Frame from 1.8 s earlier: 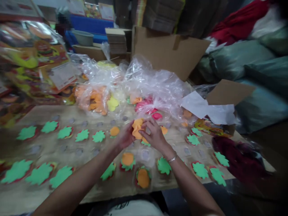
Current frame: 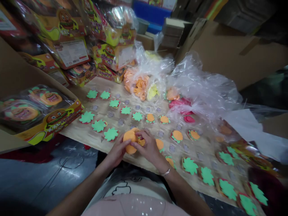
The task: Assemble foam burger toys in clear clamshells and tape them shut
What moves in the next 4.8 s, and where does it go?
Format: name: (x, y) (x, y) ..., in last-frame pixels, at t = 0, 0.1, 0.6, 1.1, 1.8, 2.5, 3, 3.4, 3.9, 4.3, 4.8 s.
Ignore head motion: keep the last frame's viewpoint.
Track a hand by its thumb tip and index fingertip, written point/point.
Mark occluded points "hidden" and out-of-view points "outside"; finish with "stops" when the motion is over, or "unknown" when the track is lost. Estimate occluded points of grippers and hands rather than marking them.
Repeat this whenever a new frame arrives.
stack of orange foam buns: (130, 140) (132, 138) (123, 125) (125, 123) (117, 124) (113, 126) (105, 129) (96, 138) (107, 144) (93, 145) (91, 148)
orange foam bun: hidden hidden (137, 115) (135, 114) (125, 106) (125, 111) stops
orange foam bun: hidden hidden hidden hidden hidden hidden (129, 127) (124, 143) stops
orange foam bun: hidden hidden hidden hidden hidden hidden hidden hidden (115, 133) (112, 132) (108, 134)
left hand: (130, 139)/(132, 133) (130, 134)/(133, 131) (120, 123)/(122, 119) (123, 119)/(123, 117) (119, 124)/(116, 119) (114, 125)/(112, 120) (107, 128)/(104, 125) (98, 136)/(96, 133) (110, 142)/(110, 135) (95, 142)/(94, 138) (93, 145)/(92, 141)
right hand: (135, 142)/(136, 137) (134, 142)/(135, 140) (138, 114)/(138, 111) (135, 114)/(133, 113) (126, 107)/(126, 104) (118, 123)/(120, 121) (127, 126)/(124, 124) (123, 142)/(120, 136) (115, 134)/(118, 133) (114, 133)/(114, 131) (112, 137)/(111, 135)

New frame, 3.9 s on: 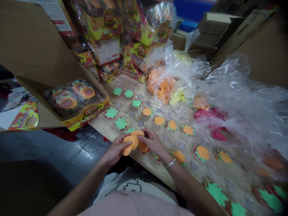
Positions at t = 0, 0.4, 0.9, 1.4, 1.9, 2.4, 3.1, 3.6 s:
stack of orange foam buns: (130, 144) (116, 141) (115, 144) (112, 143) (118, 142) (113, 136) (115, 127) (100, 135)
orange foam bun: (138, 135) (135, 133) (132, 135) (135, 134) hidden hidden (128, 135) (128, 135)
orange foam bun: hidden hidden hidden hidden hidden (124, 132) (120, 128) (118, 126)
left hand: (132, 142)/(133, 135) (118, 139)/(117, 134) (117, 142)/(115, 136) (116, 140)/(114, 134) (119, 140)/(120, 132) (115, 135)/(113, 132) (115, 121)/(114, 118) (98, 135)/(98, 125)
right hand: (138, 136)/(140, 135) (136, 134)/(136, 131) (135, 138)/(135, 136) (137, 135)/(135, 132) (127, 136)/(127, 134) (127, 130)/(128, 131) (118, 123)/(118, 121) (111, 113)/(109, 110)

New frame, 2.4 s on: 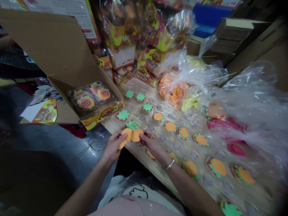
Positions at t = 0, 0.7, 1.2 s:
stack of orange foam buns: (125, 138) (127, 129) (114, 136)
orange foam bun: (137, 135) (133, 131) (131, 128)
left hand: (128, 137)/(126, 134) (128, 123)/(127, 120) (112, 136)/(112, 126)
right hand: (140, 134)/(140, 134) (131, 125)/(131, 123) (123, 115)/(122, 111)

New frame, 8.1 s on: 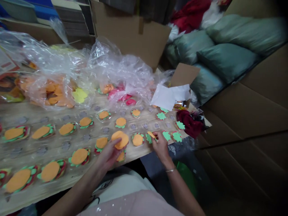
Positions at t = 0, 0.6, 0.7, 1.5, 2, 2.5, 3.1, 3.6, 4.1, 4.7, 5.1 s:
stack of orange foam buns: (120, 140) (131, 143) (131, 142) (149, 139) (147, 136) (144, 133) (147, 142) (147, 136) (149, 138) hidden hidden
orange foam bun: hidden hidden hidden hidden hidden hidden hidden hidden (152, 135) (163, 113) (161, 114)
left hand: (122, 140)/(122, 136) (134, 144)/(133, 137) (135, 144)/(133, 138) (149, 140)/(149, 139) (149, 140)/(148, 137) (145, 135)/(145, 134) (144, 142)/(149, 141) (148, 138)/(148, 136) (151, 137)/(149, 133) (150, 136)/(148, 133) (147, 136)/(145, 134)
right hand: (152, 138)/(151, 137) (136, 147)/(137, 142) (135, 147)/(137, 145) (169, 137)/(169, 133) (165, 135)/(163, 131) (154, 136)/(152, 131) (161, 134)/(159, 132) (168, 133)/(168, 130) (157, 133)/(157, 133) (165, 116)/(163, 115) (165, 118)/(162, 117)

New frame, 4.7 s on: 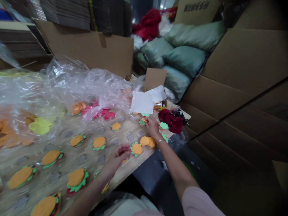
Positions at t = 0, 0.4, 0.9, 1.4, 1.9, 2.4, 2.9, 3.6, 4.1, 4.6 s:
orange foam bun: (144, 141) (144, 141) (147, 140) (164, 135) (162, 137) hidden hidden (160, 139) stops
white sticker sheet: (142, 103) (142, 103) (142, 103) (142, 103) (142, 103) (142, 103) (134, 101) (71, 121) (54, 116) (75, 107)
left hand: (131, 152)/(130, 149) (128, 153)/(127, 150) (129, 153)/(128, 151) (128, 155)/(126, 152) (128, 156)/(126, 153) (115, 154)/(114, 152) unknown
right hand: (146, 123)/(144, 123) (147, 125)/(144, 124) (149, 137)/(150, 136) (166, 134)/(165, 132) (162, 140)/(159, 139) (145, 121)/(143, 119) (142, 101)/(142, 102) (78, 137)/(71, 138) (100, 113)/(96, 113) (97, 113)/(92, 107)

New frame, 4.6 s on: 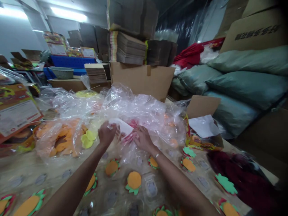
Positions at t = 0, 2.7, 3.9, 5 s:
orange foam bun: hidden (170, 127) (190, 149) (197, 177)
white sticker sheet: (121, 128) (128, 128) stops
left hand: (114, 125)/(111, 126) (137, 140)/(136, 138) (155, 175)/(151, 170) (163, 198)/(159, 187)
right hand: (137, 138)/(134, 130) (169, 128)/(169, 128) (190, 149)/(190, 148) (200, 178)/(198, 174)

